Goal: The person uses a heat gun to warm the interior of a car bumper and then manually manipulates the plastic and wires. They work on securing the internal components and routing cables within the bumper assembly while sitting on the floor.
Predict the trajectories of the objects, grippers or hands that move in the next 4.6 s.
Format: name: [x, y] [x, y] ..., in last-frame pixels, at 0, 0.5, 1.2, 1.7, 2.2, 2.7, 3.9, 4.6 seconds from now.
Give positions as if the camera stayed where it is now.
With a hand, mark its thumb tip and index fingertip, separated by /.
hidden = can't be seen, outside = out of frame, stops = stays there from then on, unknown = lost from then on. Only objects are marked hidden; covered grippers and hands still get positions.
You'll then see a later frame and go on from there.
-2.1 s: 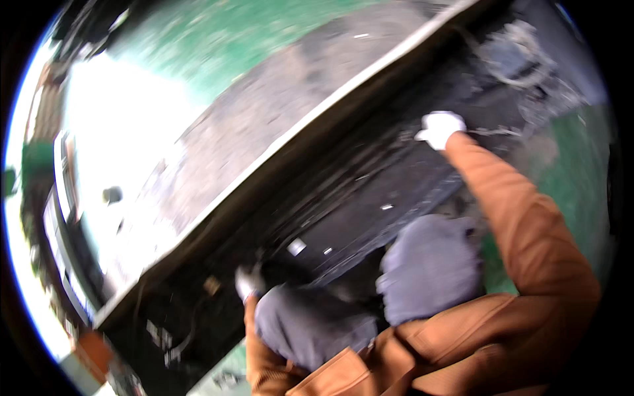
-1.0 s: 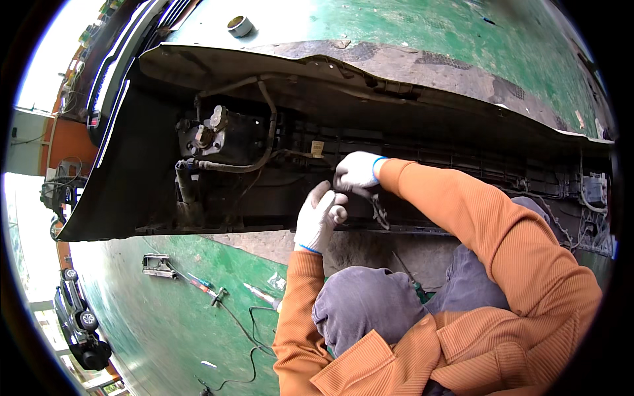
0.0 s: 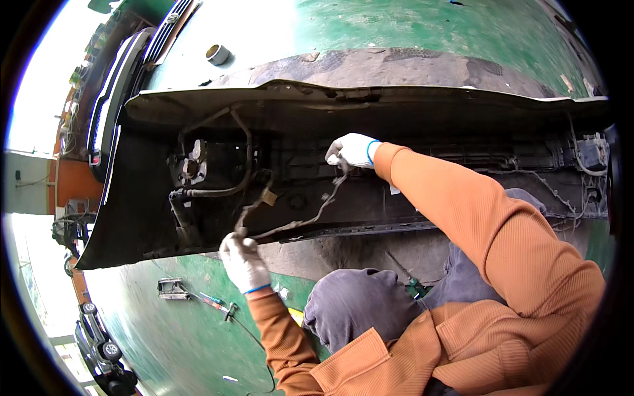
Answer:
black wiring harness with tan tag: [287, 227] [304, 234] [296, 205] [305, 202] [277, 207] [263, 217] [294, 189] [298, 204]
left hand: [232, 239]/[230, 235] [286, 217]/[292, 209] [307, 223]/[296, 210] [314, 224]/[300, 213] [277, 231]/[278, 224] [216, 248]/[217, 232] [328, 210]/[312, 195] [286, 252]/[278, 228]
right hand: [329, 161]/[327, 161] [313, 192]/[313, 184] [266, 180]/[268, 164] [266, 178]/[273, 165] [234, 171]/[257, 176] [322, 204]/[320, 201] [320, 198]/[321, 193] [312, 183]/[314, 175]

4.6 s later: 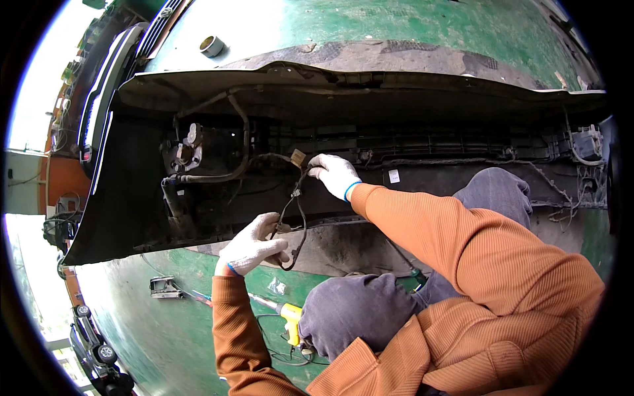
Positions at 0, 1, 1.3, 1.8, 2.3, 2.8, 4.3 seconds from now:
black wiring harness with tan tag: [297, 192] [297, 181] [294, 178] [297, 187] [265, 206] [268, 231] [285, 184]
left hand: [287, 241]/[277, 216] [286, 204]/[293, 192] [265, 196]/[273, 178] [271, 153]/[271, 142] [231, 216]/[221, 217] [144, 267]/[131, 265] [267, 195]/[268, 203]
right hand: [312, 170]/[313, 162] [310, 200]/[309, 181] [294, 191]/[300, 188] [304, 177]/[301, 185] [296, 180]/[297, 181] [286, 183]/[287, 181] [303, 185]/[307, 180]

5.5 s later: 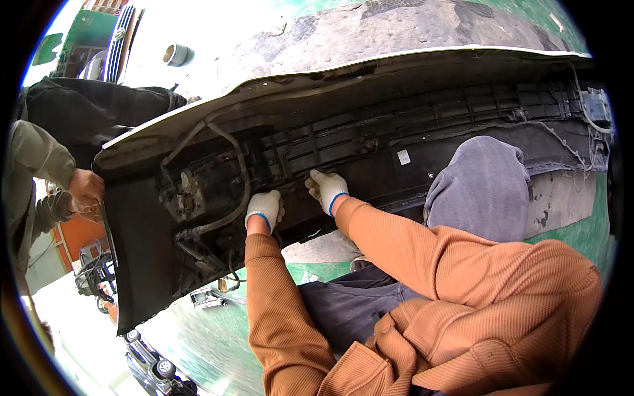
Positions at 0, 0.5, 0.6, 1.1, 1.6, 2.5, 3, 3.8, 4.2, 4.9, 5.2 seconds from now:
left hand: [277, 193]/[282, 203] [276, 190]/[282, 198] [276, 187]/[283, 195] [279, 181]/[287, 189] [280, 188]/[284, 188] [288, 182]/[286, 182] [287, 181]/[284, 181] [292, 178]/[288, 177] stops
right hand: [312, 171]/[315, 173] [311, 169]/[314, 172] [312, 167]/[313, 170] [307, 167]/[305, 170] [307, 173]/[311, 174] [308, 162]/[310, 169] [307, 162]/[309, 171] [285, 132]/[282, 123] [287, 134]/[282, 122] stops

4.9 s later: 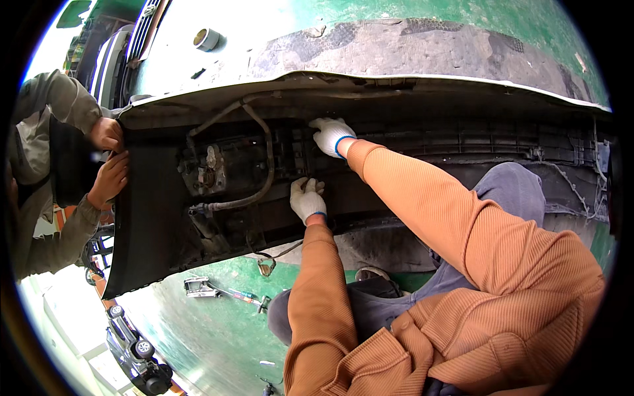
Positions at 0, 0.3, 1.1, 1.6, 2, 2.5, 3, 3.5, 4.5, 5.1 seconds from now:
black wiring harness with tan tag: [315, 178] [315, 176] [315, 192] [318, 202] [303, 173] [296, 163] [297, 165] [305, 163] [302, 174] [292, 175]
left hand: [312, 178]/[308, 175] [312, 177]/[307, 174] [300, 172]/[302, 178] [331, 210]/[328, 208] [295, 182]/[294, 171] [291, 167]/[294, 161] [302, 172]/[296, 161] [302, 165]/[300, 162] [301, 179]/[293, 181] [297, 172]/[288, 174]
right hand: [319, 133]/[313, 121] [318, 134]/[313, 122] [318, 123]/[317, 115] [308, 142]/[308, 147] [313, 170]/[306, 160] [300, 166]/[301, 157] [304, 162]/[301, 158] [316, 155]/[309, 152] [318, 151]/[313, 152] [295, 166]/[292, 165]

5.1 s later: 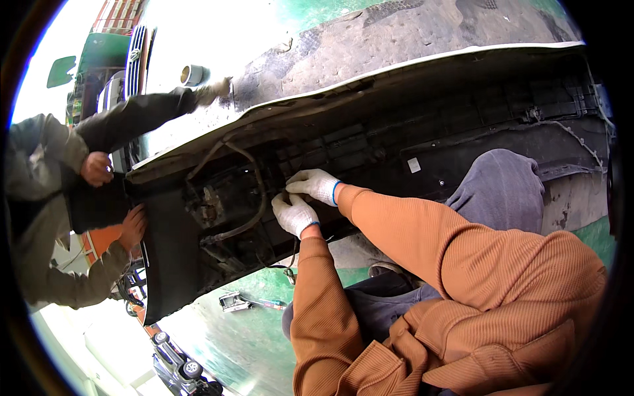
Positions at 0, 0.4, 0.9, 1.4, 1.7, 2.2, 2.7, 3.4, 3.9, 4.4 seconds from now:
black wiring harness with tan tag: [287, 194] [290, 195] [313, 198] [309, 200] [309, 198] [308, 198] [312, 203] [311, 196] [314, 191] [317, 178]
left hand: [291, 191]/[284, 194] [299, 196]/[289, 188] [272, 198]/[267, 193] [277, 196]/[268, 191] [278, 196]/[269, 191] [279, 197]/[269, 192] [279, 195]/[270, 189] [281, 195]/[273, 190] [280, 196]/[271, 189] [318, 186]/[319, 179]
right hand: [287, 187]/[286, 185] [287, 190]/[287, 180] [292, 181]/[289, 180] [288, 180]/[287, 180] [287, 177]/[288, 177] [289, 174]/[293, 174] [290, 182]/[289, 179] [288, 181]/[289, 178] [289, 164]/[293, 168] [296, 168]/[290, 159]

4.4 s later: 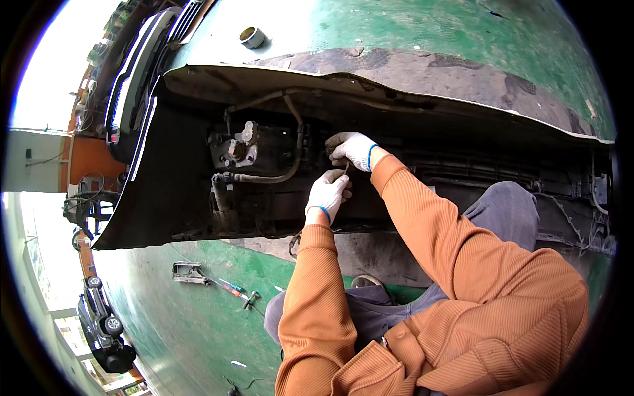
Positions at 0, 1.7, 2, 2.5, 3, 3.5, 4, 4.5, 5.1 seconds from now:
black wiring harness with tan tag: [346, 170] [328, 179] [329, 179] [331, 179] [332, 177] [333, 179] [333, 179] [333, 168] [358, 173]
left hand: [347, 176]/[347, 172] [298, 168]/[292, 166] [296, 166]/[291, 163] [295, 168]/[293, 164] [295, 166]/[289, 163] [296, 166]/[290, 164] [296, 166]/[289, 164] [296, 163]/[290, 159] [302, 165]/[295, 170]
right hand: [330, 153]/[325, 145] [323, 147]/[321, 148] [319, 146]/[319, 148] [321, 147]/[320, 145] [319, 149]/[319, 148] [320, 150]/[327, 157] [319, 150]/[325, 156] [335, 130]/[339, 143] [341, 131]/[341, 134]

